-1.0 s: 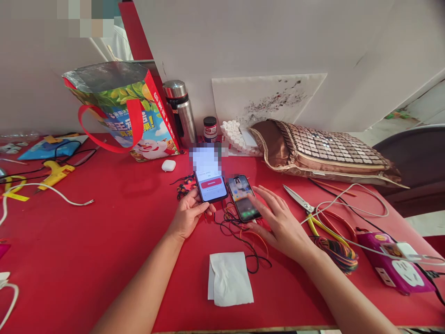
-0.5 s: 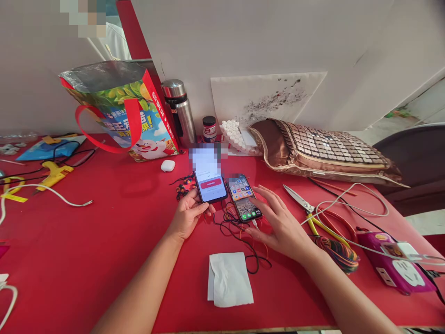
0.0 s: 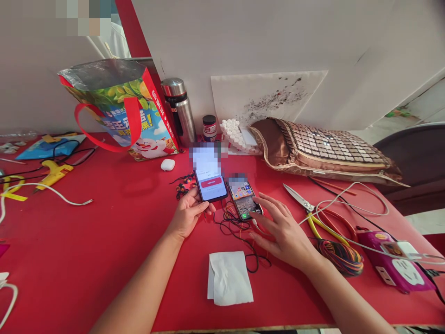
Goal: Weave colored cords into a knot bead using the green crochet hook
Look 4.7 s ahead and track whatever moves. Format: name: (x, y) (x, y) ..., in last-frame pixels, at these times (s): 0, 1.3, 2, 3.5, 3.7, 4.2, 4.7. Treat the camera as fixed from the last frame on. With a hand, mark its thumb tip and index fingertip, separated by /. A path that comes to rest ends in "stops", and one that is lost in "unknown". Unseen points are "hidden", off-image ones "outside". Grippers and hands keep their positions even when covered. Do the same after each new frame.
right hand: (250, 231)/(249, 215) (231, 205)/(245, 177) (237, 202)/(242, 199) (244, 212)/(248, 186) (242, 222)/(248, 195) (250, 221)/(252, 201) (252, 218)/(251, 202)

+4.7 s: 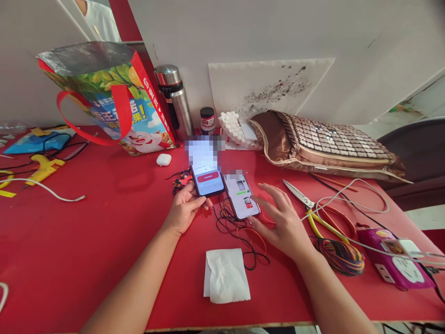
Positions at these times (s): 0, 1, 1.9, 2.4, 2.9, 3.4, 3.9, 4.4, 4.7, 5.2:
black smartphone with timer app: (204, 167) (205, 167) (205, 168) (206, 167) (207, 171) (224, 181) (236, 188) (239, 191) stops
black, red and orange cords: (238, 230) (238, 230) (237, 231) (237, 231) (236, 235) (242, 244) (248, 241) (252, 243) stops
left hand: (210, 197)/(207, 187) (210, 197)/(208, 187) (211, 197)/(208, 187) (211, 197)/(208, 187) (213, 203)/(210, 189) (223, 219)/(222, 205) (230, 222)/(229, 210) (233, 226)/(233, 212) stops
right hand: (250, 215)/(250, 199) (250, 215)/(248, 198) (239, 218)/(240, 199) (244, 215)/(242, 197) (268, 195)/(262, 182) (255, 167)/(238, 163) (252, 175)/(241, 170) (256, 175)/(245, 171) (255, 177)/(246, 172) (253, 178)/(248, 174)

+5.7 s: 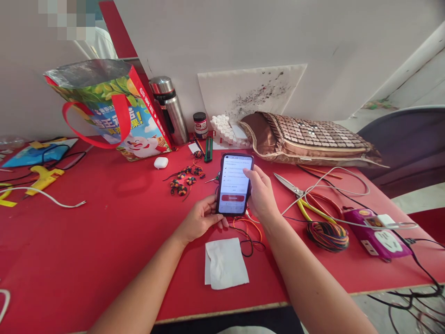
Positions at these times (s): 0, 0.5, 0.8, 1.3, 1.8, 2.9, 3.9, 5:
black smartphone with timer app: (234, 185) (232, 184) (227, 180) (219, 175) (219, 176) (228, 182) (233, 186) (222, 179)
left hand: (230, 216)/(229, 205) (227, 215)/(226, 205) (225, 213)/(225, 202) (220, 207)/(219, 196) (220, 207)/(219, 196) (225, 214)/(226, 203) (230, 218)/(229, 207) (222, 212)/(223, 198)
right hand: (242, 169)/(239, 168) (243, 168)/(237, 169) (238, 171)/(232, 171) (228, 188)/(225, 174) (226, 188)/(224, 175) (238, 175)/(235, 170) (241, 168)/(238, 170) (227, 187)/(223, 170)

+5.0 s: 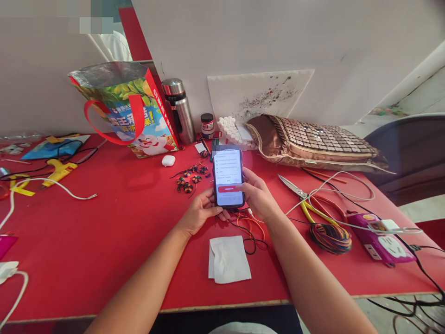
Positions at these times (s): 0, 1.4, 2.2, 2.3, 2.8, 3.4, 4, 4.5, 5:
black smartphone with timer app: (228, 177) (230, 179) (235, 182) stops
left hand: (227, 209)/(228, 196) (228, 209)/(228, 195) (230, 213)/(231, 200) (231, 214)/(232, 201) (233, 215)/(232, 204) stops
right hand: (233, 185)/(229, 169) (238, 176)/(232, 171) (245, 171)/(240, 167) (246, 169)/(242, 167) (246, 168)/(244, 167) (247, 169)/(242, 167) (251, 165)/(241, 169) (250, 167)/(242, 170) (251, 166)/(244, 170)

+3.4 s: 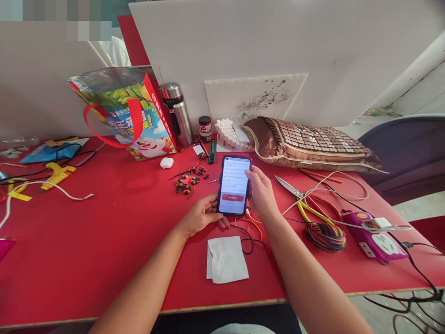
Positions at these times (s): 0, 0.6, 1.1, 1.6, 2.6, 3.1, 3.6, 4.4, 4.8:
black smartphone with timer app: (234, 186) (234, 186) (234, 186) (234, 186) (235, 186) (227, 181) stops
right hand: (244, 170)/(239, 169) (247, 167)/(238, 170) (246, 168)/(239, 171) (247, 167)/(241, 172) (244, 170)/(241, 173) (234, 185)/(231, 168) (234, 185)/(230, 168) (234, 185)/(230, 167) (238, 171)/(236, 181)

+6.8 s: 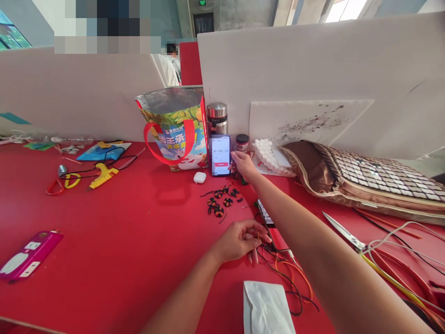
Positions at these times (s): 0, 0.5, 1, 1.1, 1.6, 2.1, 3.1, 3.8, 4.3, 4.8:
black, red and orange cords: (286, 267) (284, 270) (291, 273) (290, 270) (284, 260) (258, 236) (280, 259) stops
left hand: (271, 243)/(264, 238) (263, 226)/(262, 231) (263, 226)/(265, 224) (261, 223)/(266, 221) (254, 221)/(255, 216) (253, 212)/(262, 217) (240, 205)/(250, 215) (241, 205)/(248, 214) stops
right hand: (227, 149)/(227, 157) (285, 191)/(278, 190) (279, 240)/(267, 232) (282, 236)/(270, 231) (313, 228)/(298, 219) (253, 233)/(259, 248) (313, 254)/(281, 231) (301, 234)/(279, 214) (286, 227)/(281, 207) (270, 230)/(291, 205)

